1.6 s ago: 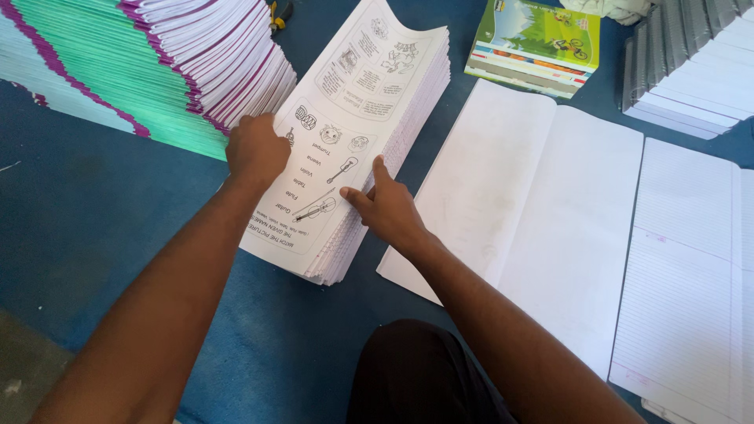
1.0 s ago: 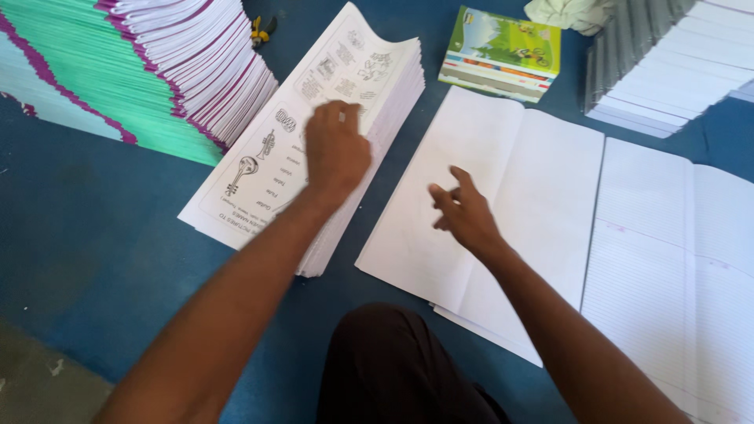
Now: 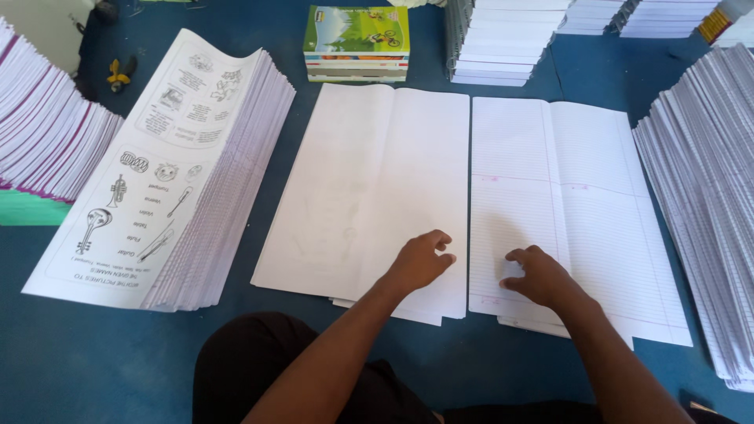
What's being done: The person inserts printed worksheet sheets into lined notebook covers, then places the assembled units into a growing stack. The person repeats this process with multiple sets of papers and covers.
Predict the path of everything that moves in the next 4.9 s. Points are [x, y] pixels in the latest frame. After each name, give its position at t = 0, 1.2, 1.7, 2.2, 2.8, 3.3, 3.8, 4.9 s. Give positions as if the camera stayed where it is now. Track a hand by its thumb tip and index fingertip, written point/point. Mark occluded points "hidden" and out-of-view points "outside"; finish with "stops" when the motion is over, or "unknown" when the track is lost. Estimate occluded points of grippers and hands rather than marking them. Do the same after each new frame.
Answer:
large lined paper sheets: [561, 206] [561, 206] [559, 205] [555, 205] [557, 206] [557, 206] [546, 209] [533, 205]
folded bundle of lined pages: hidden hidden hidden hidden outside outside outside [604, 208]
left hand: [452, 258]/[446, 242] [454, 260]/[450, 251] [457, 256]/[453, 251] [484, 247]/[484, 251] [484, 256]/[487, 259] [483, 260]/[488, 260] [461, 237]/[466, 233] [446, 243]/[452, 232]
right hand: [506, 285]/[511, 259] [492, 291]/[494, 287] [497, 289]/[516, 286] [497, 280]/[510, 289] [718, 187]/[753, 174] [722, 170]/outside [739, 159]/outside [646, 209]/[661, 198]

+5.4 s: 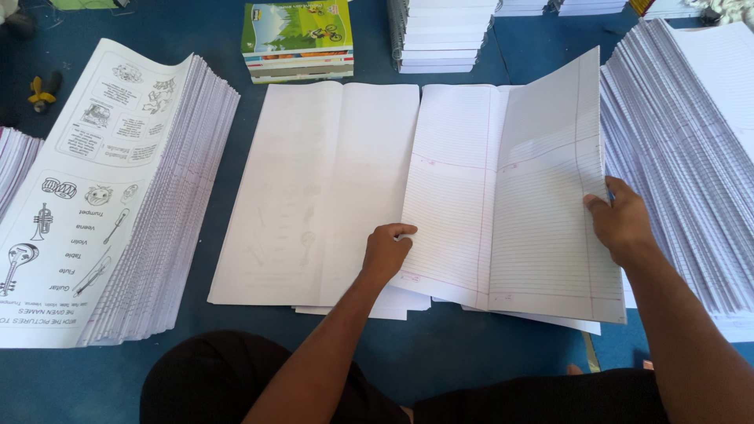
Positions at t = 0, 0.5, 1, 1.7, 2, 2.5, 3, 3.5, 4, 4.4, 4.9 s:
large lined paper sheets: [490, 194] [492, 193] [513, 198] [546, 202] [545, 200] [542, 206] [540, 206] [536, 203] [529, 203] [508, 202] [453, 187]
left hand: [407, 240]/[413, 229] [429, 230]/[406, 211] [519, 229]/[516, 215] [486, 241]/[490, 228] [493, 243]/[497, 238] [487, 250]/[496, 242] [492, 242]/[478, 235] [496, 242]/[491, 247] [489, 241]/[483, 245] [459, 237]/[453, 244] [336, 239]/[333, 239]
right hand: [588, 196]/[605, 184] [591, 202]/[602, 193] [594, 210]/[609, 202] [590, 227]/[601, 211] [591, 220]/[590, 206] [606, 204]/[593, 220] [575, 222]/[583, 219] [568, 217]/[578, 222] [563, 217]/[574, 230] [537, 219]/[541, 213] [480, 211]/[485, 201]

